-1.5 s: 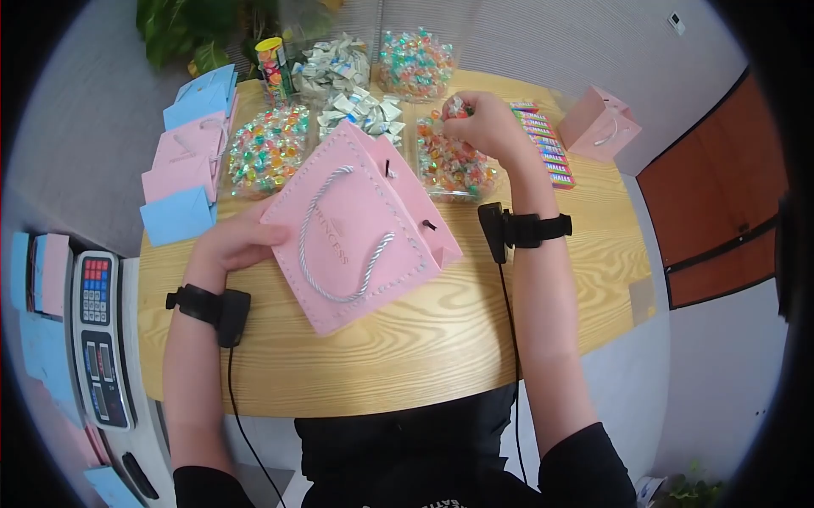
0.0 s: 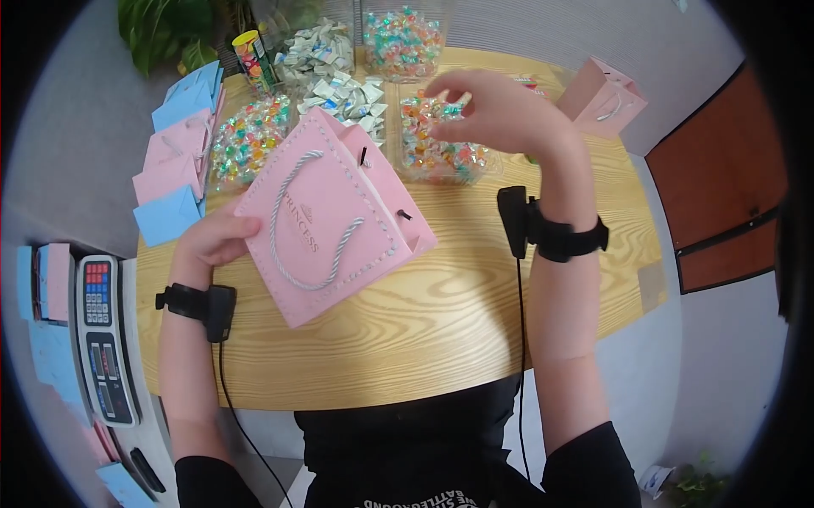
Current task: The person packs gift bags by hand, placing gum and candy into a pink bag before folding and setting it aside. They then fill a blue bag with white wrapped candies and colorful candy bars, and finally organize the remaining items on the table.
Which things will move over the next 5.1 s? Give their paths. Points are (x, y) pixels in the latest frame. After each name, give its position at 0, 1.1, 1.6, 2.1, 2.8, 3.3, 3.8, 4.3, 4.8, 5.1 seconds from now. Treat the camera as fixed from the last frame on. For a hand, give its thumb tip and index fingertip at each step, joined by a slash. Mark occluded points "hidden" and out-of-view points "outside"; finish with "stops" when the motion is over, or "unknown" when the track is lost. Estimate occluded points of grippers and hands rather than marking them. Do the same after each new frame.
pink paper gift bag: (331, 216) (324, 219) (324, 218) (325, 217) (326, 216) (319, 219) stops
handful of colorful wrapped candies: hidden (426, 132) (425, 134) (442, 106) (415, 84) (355, 121) (331, 134) hidden hidden hidden
left hand: (253, 222)/(282, 189) (244, 222)/(273, 194) (243, 220)/(273, 193) (245, 220)/(276, 192) (245, 220)/(276, 191) (245, 223)/(275, 190) (238, 223)/(272, 189) (238, 215)/(275, 191) stops
right hand: (433, 134)/(425, 93) (439, 167)/(422, 125) (438, 155)/(418, 126) (442, 118)/(435, 104) (401, 107)/(397, 94) (330, 156)/(326, 138) (308, 166)/(307, 145) (332, 270)/(285, 234) (334, 190)/(295, 193) (333, 262)/(313, 253)

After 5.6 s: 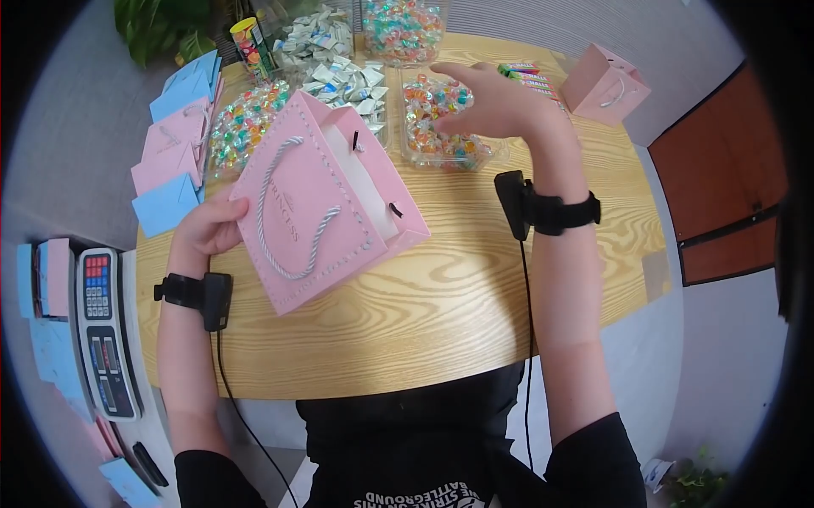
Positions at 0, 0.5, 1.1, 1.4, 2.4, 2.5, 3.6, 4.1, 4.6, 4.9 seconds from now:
pink paper gift bag: (324, 201) (326, 201) (325, 201) (326, 202) (327, 202) (327, 202) (305, 205) (304, 216) (319, 227) (327, 213)
handful of colorful wrapped candies: hidden (423, 117) (423, 115) (431, 105) (438, 87) (439, 85) hidden hidden hidden hidden
left hand: (239, 200)/(275, 176) (240, 198)/(274, 175) (239, 200)/(274, 175) (239, 199)/(274, 176) (240, 200)/(274, 175) (240, 199)/(274, 175) (232, 201)/(273, 177) (233, 212)/(275, 182) (266, 258)/(278, 195) (281, 267)/(291, 171)
right hand: (439, 128)/(439, 67) (418, 149)/(417, 101) (424, 141)/(417, 106) (428, 123)/(426, 85) (426, 106)/(435, 80) (431, 103)/(434, 75) (340, 250)/(308, 220) (324, 214)/(294, 198) (323, 202)/(327, 132) (387, 226)/(352, 129)

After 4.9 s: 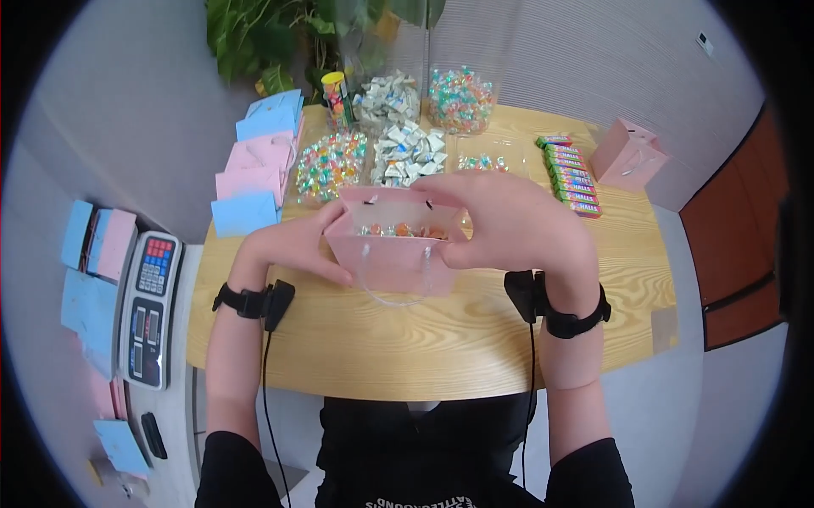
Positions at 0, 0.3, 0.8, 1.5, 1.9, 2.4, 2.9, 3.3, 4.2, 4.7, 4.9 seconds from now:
pink paper gift bag: (397, 245) (412, 238) (411, 243) (408, 245) (436, 253) (644, 218) (638, 188) (633, 180) stops
left hand: (352, 280)/(369, 210) (369, 250)/(381, 168) (368, 230)/(382, 215) (374, 228)/(382, 211) (406, 233)/(411, 219) (588, 283)/(611, 233) (637, 255)/(638, 210) (626, 242)/(630, 206) (547, 281)/(544, 270) (390, 295)/(387, 272) (390, 298)/(388, 276)
right hand: (442, 258)/(425, 187) (467, 242)/(454, 168) (459, 215)/(457, 201) (432, 218)/(432, 201) (477, 220)/(465, 204) (675, 206)/(666, 195) (665, 177)/(658, 164) (659, 173)/(654, 151) (610, 205)/(601, 189) (424, 290)/(421, 281) (427, 294)/(425, 284)

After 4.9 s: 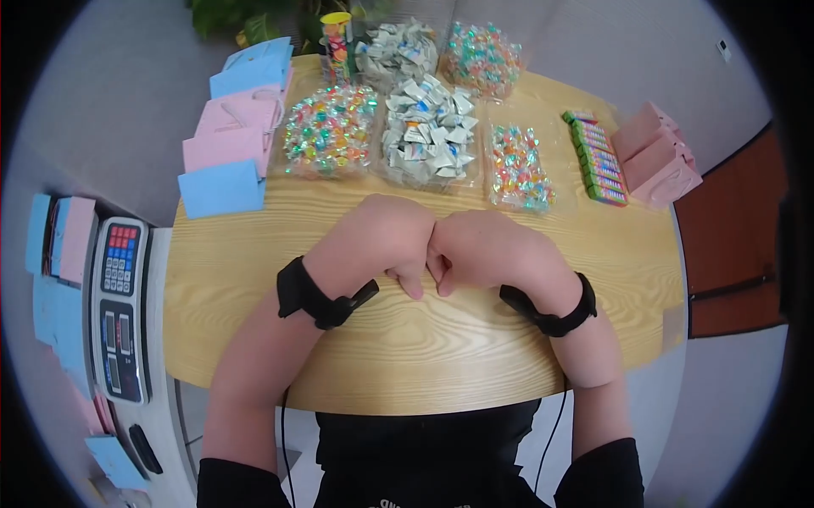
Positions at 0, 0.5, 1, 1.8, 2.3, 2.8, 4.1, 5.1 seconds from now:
pink paper gift bag: (238, 114) (238, 114) (238, 114) (237, 126) (237, 31) (370, 42) (384, 79) (451, 260)
left hand: (406, 294)/(403, 266) (408, 293)/(405, 265) (383, 257)/(365, 240) (188, 147)/(190, 147) (174, 32)/(176, 31) (291, 21)/(279, 18) (302, 27)/(351, 28) (417, 235)/(432, 200)
right hand: (453, 291)/(451, 278) (449, 292)/(446, 280) (432, 292)/(427, 273) (260, 140)/(264, 126) (253, 75)/(266, 57) (428, 58)/outside (424, 141)/(401, 71) (599, 261)/(587, 233)

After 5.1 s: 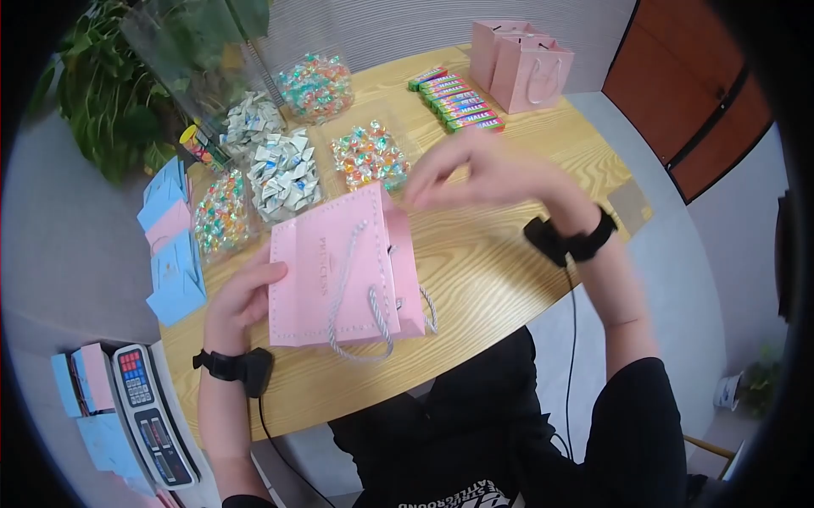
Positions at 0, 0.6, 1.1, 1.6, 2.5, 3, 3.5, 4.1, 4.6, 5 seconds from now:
pink paper gift bag: (341, 267) (326, 274) (329, 266) (339, 266) (338, 261) (338, 262) (337, 260) stops
Halls candy stick: (480, 128) (489, 147) (376, 272) hidden hidden hidden hidden hidden hidden hidden
Halls candy stick: (472, 121) (472, 121) (472, 121) (472, 121) (471, 122) (470, 127) (455, 146) hidden hidden hidden
right hand: (428, 201)/(406, 185) (498, 151)/(490, 139) (360, 267)/(350, 239) (305, 266)/(292, 256) (492, 131)/(479, 118) (480, 136)/(469, 119) (450, 154)/(449, 139) (316, 246)/(303, 238) (334, 270)/(318, 257) (462, 115)/(453, 105)

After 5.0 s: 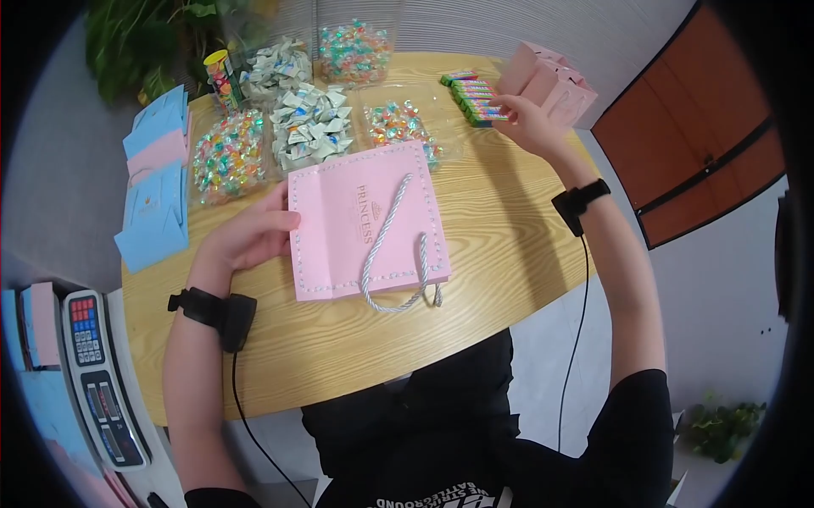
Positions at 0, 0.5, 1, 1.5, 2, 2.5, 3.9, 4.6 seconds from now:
Halls candy stick: (490, 119) (495, 136) (449, 241) hidden hidden hidden hidden hidden
right hand: (494, 119)/(488, 108) (508, 141)/(503, 128) (429, 217)/(418, 191) (333, 245)/(310, 215) (367, 268)/(339, 234) (461, 165)/(453, 160) (369, 219)/(353, 204) (367, 202)/(335, 218)

